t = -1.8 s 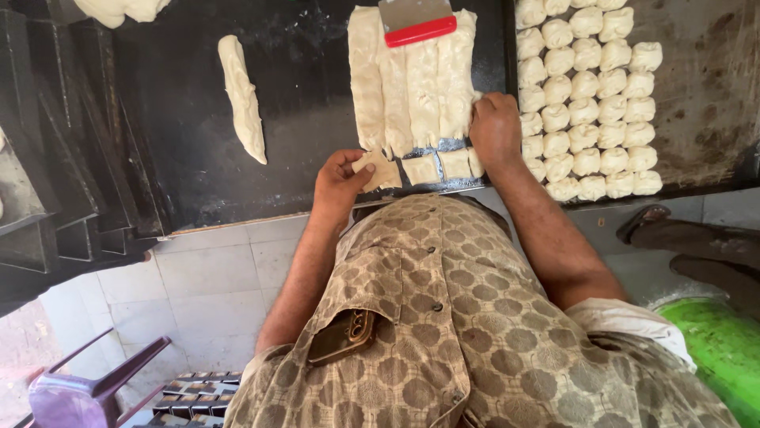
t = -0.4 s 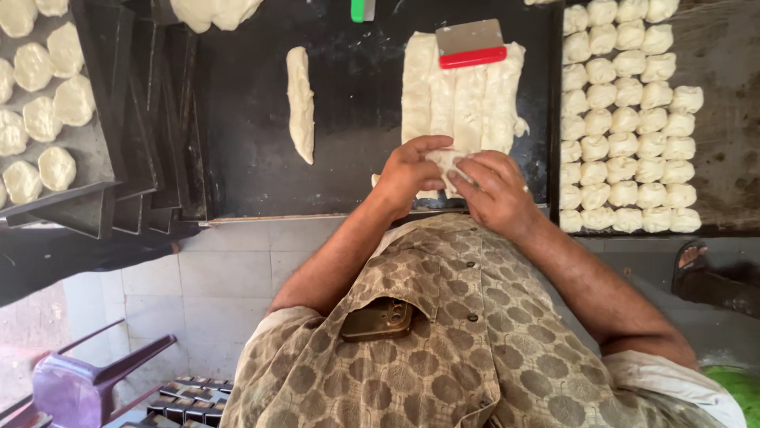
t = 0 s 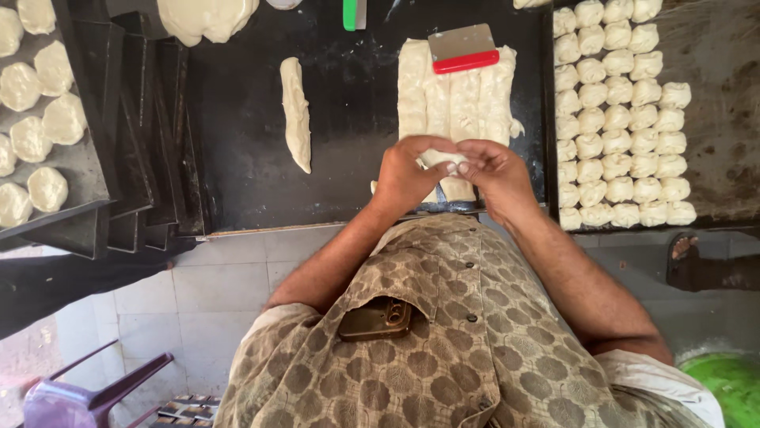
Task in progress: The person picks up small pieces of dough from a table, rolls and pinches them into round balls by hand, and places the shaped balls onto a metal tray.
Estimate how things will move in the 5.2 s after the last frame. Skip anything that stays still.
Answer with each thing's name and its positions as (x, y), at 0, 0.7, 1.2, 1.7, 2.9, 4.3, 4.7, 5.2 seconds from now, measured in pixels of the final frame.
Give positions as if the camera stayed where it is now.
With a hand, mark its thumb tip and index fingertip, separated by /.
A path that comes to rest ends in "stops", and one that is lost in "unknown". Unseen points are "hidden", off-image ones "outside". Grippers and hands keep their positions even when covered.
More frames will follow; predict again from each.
small dough piece: (442, 159) (432, 167) (447, 163) (473, 161) (678, 68) stops
small dough piece: (374, 187) (374, 187) (374, 187) hidden (405, 185) (435, 160) (444, 155) (423, 152)
left hand: (453, 167)/(450, 140) (439, 173)/(436, 150) (449, 171)/(447, 145) (464, 163)/(476, 150) (407, 182)/(393, 164) (434, 161)/(440, 147) (455, 164)/(456, 140) (427, 151)/(421, 152)
right hand: (461, 163)/(459, 149) (564, 154)/(535, 165) (463, 162)/(466, 155) (476, 168)/(487, 151) (609, 105)/(610, 96) (441, 186)/(442, 170) (464, 156)/(462, 142) (461, 225)/(461, 217)

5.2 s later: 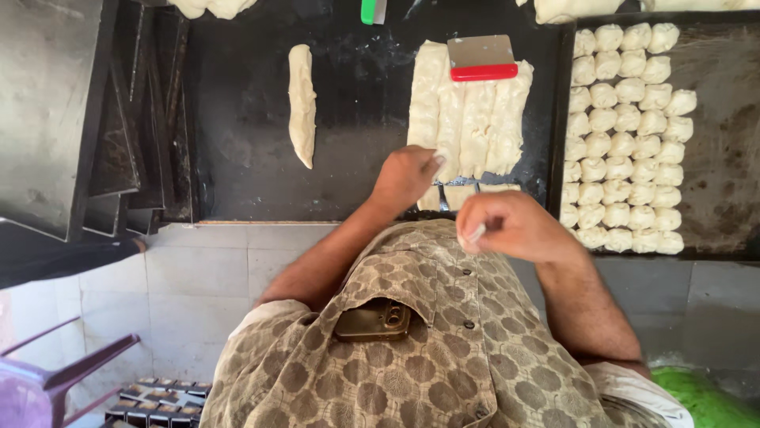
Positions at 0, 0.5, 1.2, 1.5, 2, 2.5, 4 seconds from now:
small dough piece: (438, 160) (447, 174) (484, 170) (635, 111) (687, 73) stops
small dough piece: (429, 199) (429, 199) (429, 199) (429, 199) (429, 199) (429, 199) (446, 192)
long dough strip: (302, 106) (302, 106) (302, 106) (302, 106) (302, 106) (330, 94) (344, 98)
left hand: (442, 160)/(436, 160) (447, 187)/(455, 151) (473, 173)/(483, 169) (435, 160)/(442, 148) (417, 177)/(419, 170) (353, 134)/(317, 100) (442, 197)/(431, 184)
right hand: (474, 239)/(476, 230) (465, 168)/(472, 167) (487, 178)/(499, 153) (629, 120)/(663, 99) (747, 76)/(747, 72) (597, 195)/(597, 194) (519, 152)/(518, 141)

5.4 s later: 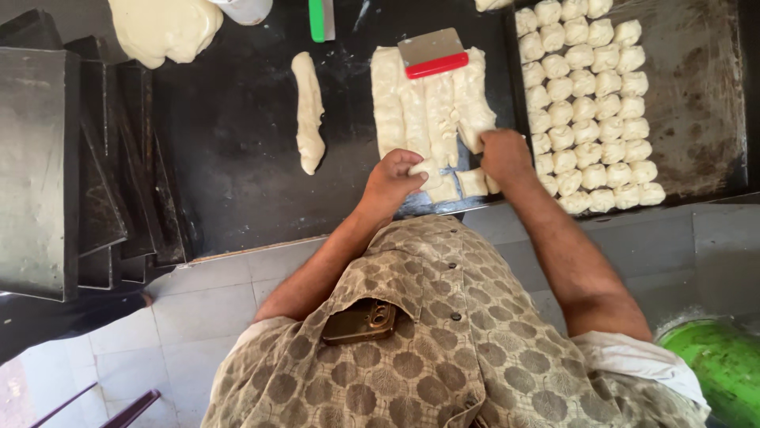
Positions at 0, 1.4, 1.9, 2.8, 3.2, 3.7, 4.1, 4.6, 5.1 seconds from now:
small dough piece: (422, 172) (430, 158) (403, 163) (439, 157) (481, 149) outside hidden hidden hidden
small dough piece: (443, 189) (443, 189) (443, 189) (443, 189) (443, 189) (443, 189) (443, 189) (466, 165) (440, 159)
left hand: (424, 176)/(420, 162) (440, 168)/(442, 145) (412, 164)/(401, 171) (431, 155)/(439, 143) (441, 158)/(453, 147) (416, 166)/(416, 158) (413, 159)/(412, 152) (442, 156)/(440, 147) (441, 163)/(436, 147)
right hand: (491, 151)/(486, 146) (444, 162)/(437, 149) (431, 221)/(433, 215) (437, 180)/(434, 163) (481, 159)/(490, 136) outside (600, 52)/(605, 49) (471, 170)/(475, 160) (449, 151)/(451, 145)

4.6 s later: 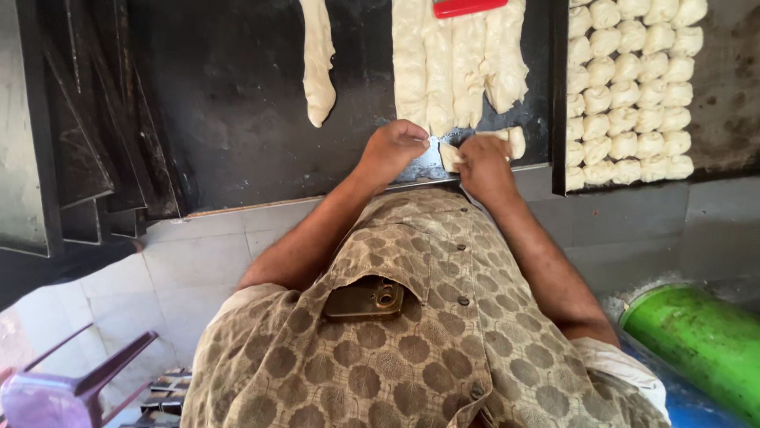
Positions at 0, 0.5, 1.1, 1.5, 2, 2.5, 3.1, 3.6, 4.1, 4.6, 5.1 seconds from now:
small dough piece: (451, 157) (432, 145) (404, 134) (425, 129) (400, 130) (430, 137) (467, 149) (711, 172) (692, 197) stops
small dough piece: (508, 141) (508, 141) (508, 141) (508, 141) (508, 141) (508, 141) (508, 141) (508, 141) (508, 141) (497, 157) (426, 156)
left hand: (426, 146)/(425, 137) (423, 155)/(419, 137) (406, 155)/(402, 130) (418, 162)/(406, 143) (402, 147)/(391, 117) (428, 159)/(418, 129) (454, 158)/(470, 145) (469, 138)/(473, 132) (462, 145)/(466, 137) (440, 152)/(442, 143) (427, 159)/(422, 144)
right hand: (456, 163)/(460, 153) (432, 143)/(434, 137) (397, 151)/(382, 139) (402, 147)/(411, 143) (490, 110)/(475, 110) (424, 146)/(432, 141) (473, 161)/(482, 136) (726, 181)/(747, 173) (734, 204)/(733, 203) (504, 161)/(504, 152) (469, 122)/(462, 103)

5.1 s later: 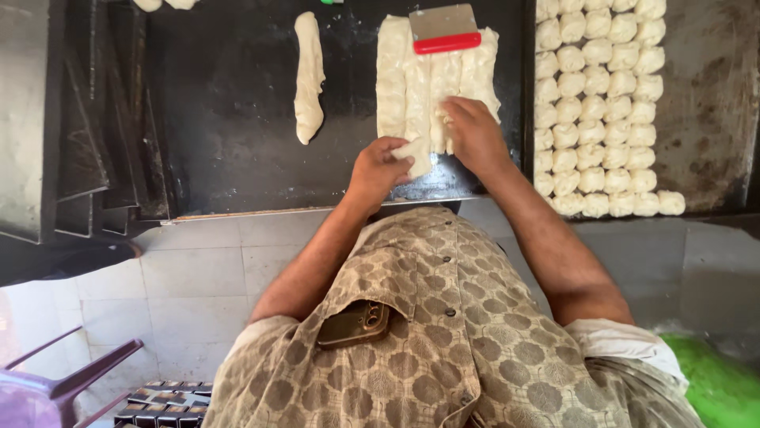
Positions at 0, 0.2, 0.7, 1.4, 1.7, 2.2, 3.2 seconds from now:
small dough piece: (412, 157) (395, 169) (428, 151) (416, 141) (434, 150) (426, 151) (428, 158)
left hand: (413, 160)/(410, 146) (394, 166)/(389, 158) (421, 157)/(420, 141) (426, 148)/(417, 120) (424, 161)/(421, 147) (419, 151)/(428, 142) (415, 158)/(422, 145)
right hand: (453, 125)/(445, 107) (439, 130)/(431, 119) (435, 145)/(437, 130) (440, 140)/(429, 133) (426, 155)/(436, 149) (457, 119)/(460, 110) (439, 164)/(445, 140)

